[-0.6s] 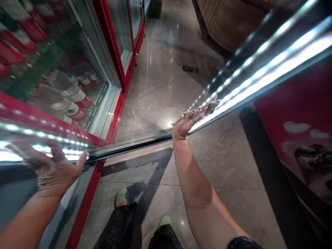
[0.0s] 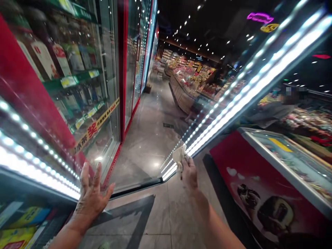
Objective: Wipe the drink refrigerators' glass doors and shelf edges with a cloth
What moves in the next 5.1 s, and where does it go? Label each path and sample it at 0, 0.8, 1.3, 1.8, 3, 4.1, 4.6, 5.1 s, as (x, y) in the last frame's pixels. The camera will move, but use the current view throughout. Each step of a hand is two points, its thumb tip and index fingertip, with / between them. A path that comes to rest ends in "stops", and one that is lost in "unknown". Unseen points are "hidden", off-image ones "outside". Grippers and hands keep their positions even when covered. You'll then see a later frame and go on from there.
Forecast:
beige cleaning cloth: (179, 156) (226, 187) (286, 225) hidden hidden hidden hidden outside
red-framed glass refrigerator door: (150, 90) (146, 90) (162, 88) (136, 95) hidden hidden outside outside
left hand: (113, 182)/(97, 163) (211, 234)/(193, 201) outside unknown

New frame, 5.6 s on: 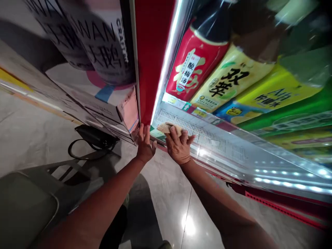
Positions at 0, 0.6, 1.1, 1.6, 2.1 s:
beige cleaning cloth: (170, 129) (156, 142) (164, 141) (176, 146) (183, 152)
left hand: (157, 141)/(148, 126) (146, 139)/(143, 125) (155, 141)/(149, 126) (157, 142)/(155, 128) (163, 146)/(162, 132)
right hand: (166, 141)/(162, 132) (157, 145)/(147, 138) (166, 147)/(157, 140) (177, 152)/(172, 148) (185, 157)/(180, 151)

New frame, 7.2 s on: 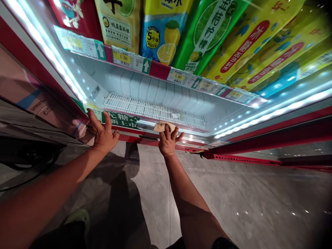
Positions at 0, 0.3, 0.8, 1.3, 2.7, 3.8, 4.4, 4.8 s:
beige cleaning cloth: (164, 127) (153, 126) (152, 123) (136, 115) (90, 110) (95, 106) (126, 117) (143, 123)
left hand: (116, 134)/(106, 111) (117, 133)/(107, 111) (119, 132)/(111, 113) (115, 133)/(112, 114) (102, 133)/(93, 117) (105, 128)/(92, 109) (108, 124)/(91, 105) (107, 125)/(102, 105)
right hand: (161, 135)/(156, 130) (154, 135)/(148, 129) (150, 132)/(143, 126) (138, 129)/(129, 123) (97, 121)/(82, 113) (106, 119)/(88, 111) (134, 124)/(122, 118) (148, 129)/(139, 126)

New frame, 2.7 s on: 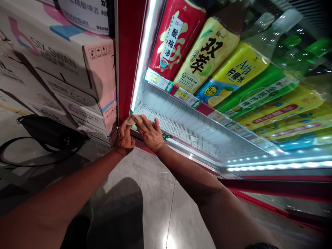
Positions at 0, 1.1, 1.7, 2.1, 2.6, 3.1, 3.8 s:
beige cleaning cloth: (137, 120) (143, 119) (161, 132) (172, 140) (190, 139) (199, 146) (222, 154)
left hand: (133, 139)/(131, 123) (138, 136)/(135, 118) (143, 134)/(140, 116) (142, 134)/(148, 119) (143, 134)/(147, 118) (145, 134)/(148, 118) (151, 138)/(154, 120)
right hand: (139, 130)/(130, 121) (148, 131)/(138, 121) (166, 139)/(158, 133) (176, 146)/(168, 142) (186, 149)/(180, 144) (190, 152)/(188, 146) (206, 155)/(216, 151)

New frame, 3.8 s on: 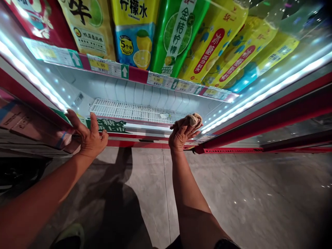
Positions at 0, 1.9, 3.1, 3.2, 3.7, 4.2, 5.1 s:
beige cleaning cloth: (189, 122) (219, 123) (173, 120) (165, 123) (152, 115) (119, 109) (96, 112)
left hand: (107, 133)/(94, 112) (118, 132)/(102, 110) (117, 133)/(103, 110) (117, 133)/(105, 111) (117, 132)/(106, 112) (111, 133)/(104, 115) (95, 129)/(74, 110)
right hand: (175, 128)/(183, 121) (204, 123)/(216, 117) (163, 126)/(163, 120) (159, 129)/(155, 126) (146, 125)/(141, 121) (125, 123)/(112, 115) (107, 123)/(90, 117)

